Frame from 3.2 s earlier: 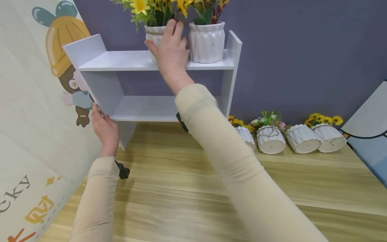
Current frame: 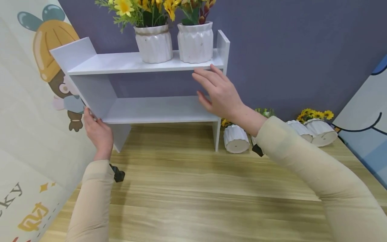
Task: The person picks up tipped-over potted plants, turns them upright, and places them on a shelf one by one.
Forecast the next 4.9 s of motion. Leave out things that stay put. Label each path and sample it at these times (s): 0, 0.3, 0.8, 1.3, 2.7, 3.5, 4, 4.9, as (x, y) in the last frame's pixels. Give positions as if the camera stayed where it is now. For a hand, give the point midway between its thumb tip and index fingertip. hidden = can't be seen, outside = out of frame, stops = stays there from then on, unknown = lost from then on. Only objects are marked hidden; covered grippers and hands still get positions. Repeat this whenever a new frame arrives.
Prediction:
right hand: (197, 82) (207, 85) (220, 90) (232, 104) (234, 128) (233, 128) (235, 130) (241, 138)

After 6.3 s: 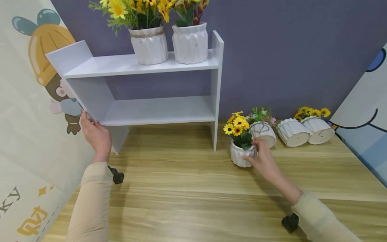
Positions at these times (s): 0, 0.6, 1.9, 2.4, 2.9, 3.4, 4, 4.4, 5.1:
white pot of small sunflowers: (241, 144) (245, 147) (246, 149) (244, 149) (241, 149) (232, 150) (218, 149) (204, 144) (179, 134)
right hand: (251, 151) (256, 154) (251, 153) (248, 155) (247, 152) (238, 156) (223, 152) (209, 148) (185, 136)

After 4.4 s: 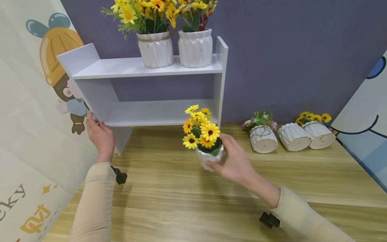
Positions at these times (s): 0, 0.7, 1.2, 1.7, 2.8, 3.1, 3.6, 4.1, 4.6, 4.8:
white pot of small sunflowers: (207, 146) (183, 135) (176, 128) (154, 109) (112, 62) (105, 57) (105, 48) (105, 44) (107, 43) (108, 42)
right hand: (212, 150) (189, 138) (181, 131) (160, 112) (118, 64) (110, 58) (109, 46) stops

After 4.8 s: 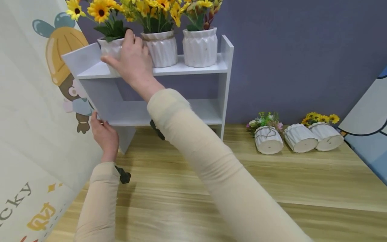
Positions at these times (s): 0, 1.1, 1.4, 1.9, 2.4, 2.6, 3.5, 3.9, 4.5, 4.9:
right hand: (114, 43) (114, 41) (115, 43) (116, 44) (118, 47) (121, 52) (163, 88) (191, 99) (242, 108) (260, 112)

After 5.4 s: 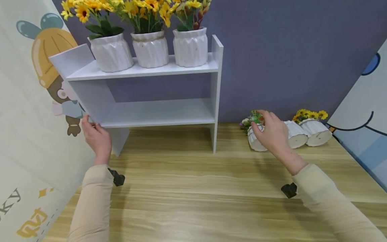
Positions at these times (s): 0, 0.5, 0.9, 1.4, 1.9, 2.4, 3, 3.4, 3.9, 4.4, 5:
white pot of mixed pink and white flowers: (256, 129) (256, 129) (259, 128) (261, 128) (259, 127) (259, 129) (259, 131) (260, 134) (261, 136) (262, 138) (257, 139)
right hand: (258, 117) (261, 123) (258, 125) (256, 126) (257, 127) (262, 128) (265, 131) (266, 132) (267, 134) (268, 138) (261, 137)

